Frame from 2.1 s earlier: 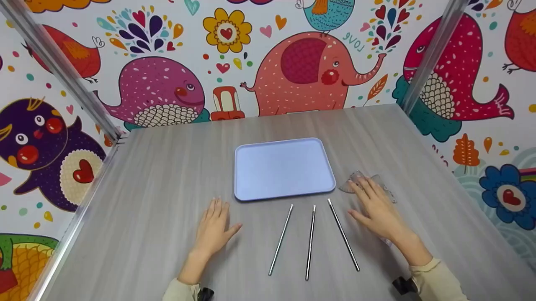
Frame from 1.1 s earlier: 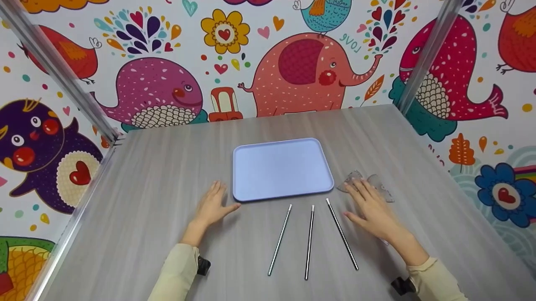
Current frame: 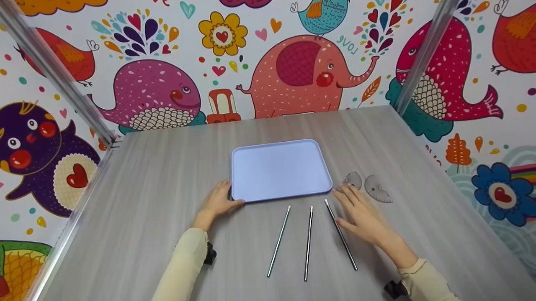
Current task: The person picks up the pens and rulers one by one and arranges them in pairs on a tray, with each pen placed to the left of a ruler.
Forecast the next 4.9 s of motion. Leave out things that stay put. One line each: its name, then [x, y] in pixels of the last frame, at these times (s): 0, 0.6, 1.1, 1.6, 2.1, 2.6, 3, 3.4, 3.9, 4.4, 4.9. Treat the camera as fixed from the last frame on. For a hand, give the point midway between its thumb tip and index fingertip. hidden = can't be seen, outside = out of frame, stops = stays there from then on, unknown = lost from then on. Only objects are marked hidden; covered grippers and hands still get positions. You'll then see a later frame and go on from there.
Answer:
right hand: [334, 209] [330, 208] [321, 215] [305, 226] [285, 238] [276, 254] [274, 256] [274, 257] [282, 256] stops

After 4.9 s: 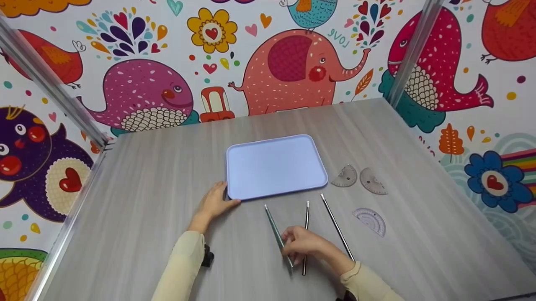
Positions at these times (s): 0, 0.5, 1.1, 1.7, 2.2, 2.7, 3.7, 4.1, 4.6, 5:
teal pencil: [279, 237] [274, 228] [264, 207] [254, 195] [251, 182] [245, 180] [246, 167] [241, 172] stops
right hand: [283, 253] [278, 242] [267, 222] [255, 207] [251, 195] [245, 192] [244, 180] stops

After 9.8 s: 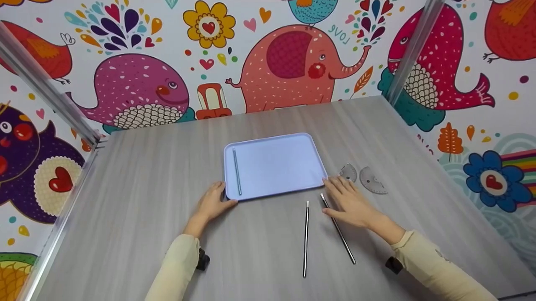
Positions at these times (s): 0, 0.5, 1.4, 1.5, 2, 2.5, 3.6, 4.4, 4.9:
right hand: [323, 198] [331, 199] [353, 207] [354, 207] [359, 213] [361, 218] [367, 221] [372, 219] [368, 214]

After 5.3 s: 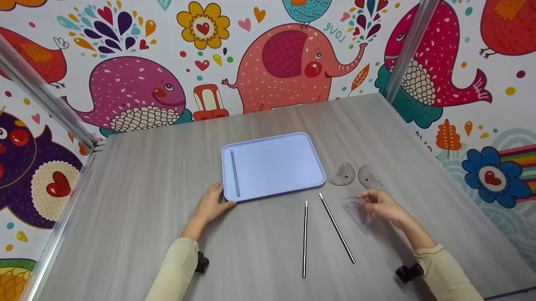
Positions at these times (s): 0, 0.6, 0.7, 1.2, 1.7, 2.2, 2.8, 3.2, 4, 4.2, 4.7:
clear purple protractor: [358, 212] [343, 202] [339, 201] [317, 196] [301, 190] [291, 186] [279, 186] [270, 185] [261, 186] [259, 187] [255, 181]
right hand: [362, 209] [345, 199] [342, 198] [322, 194] [306, 189] [294, 184] [282, 186] [273, 184] [265, 186] [262, 185] [257, 181]

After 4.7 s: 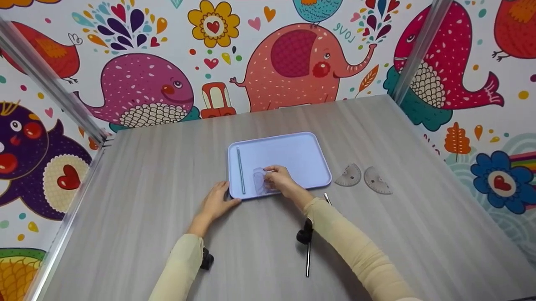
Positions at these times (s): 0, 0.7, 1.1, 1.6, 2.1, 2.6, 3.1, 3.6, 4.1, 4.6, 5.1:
clear purple protractor: [260, 180] [259, 172] [257, 169] [255, 165] [252, 167] [251, 168] stops
right hand: [263, 179] [261, 172] [260, 167] [258, 164] [257, 164] [256, 165] [258, 167] [251, 164] [251, 179] [256, 190] [266, 196]

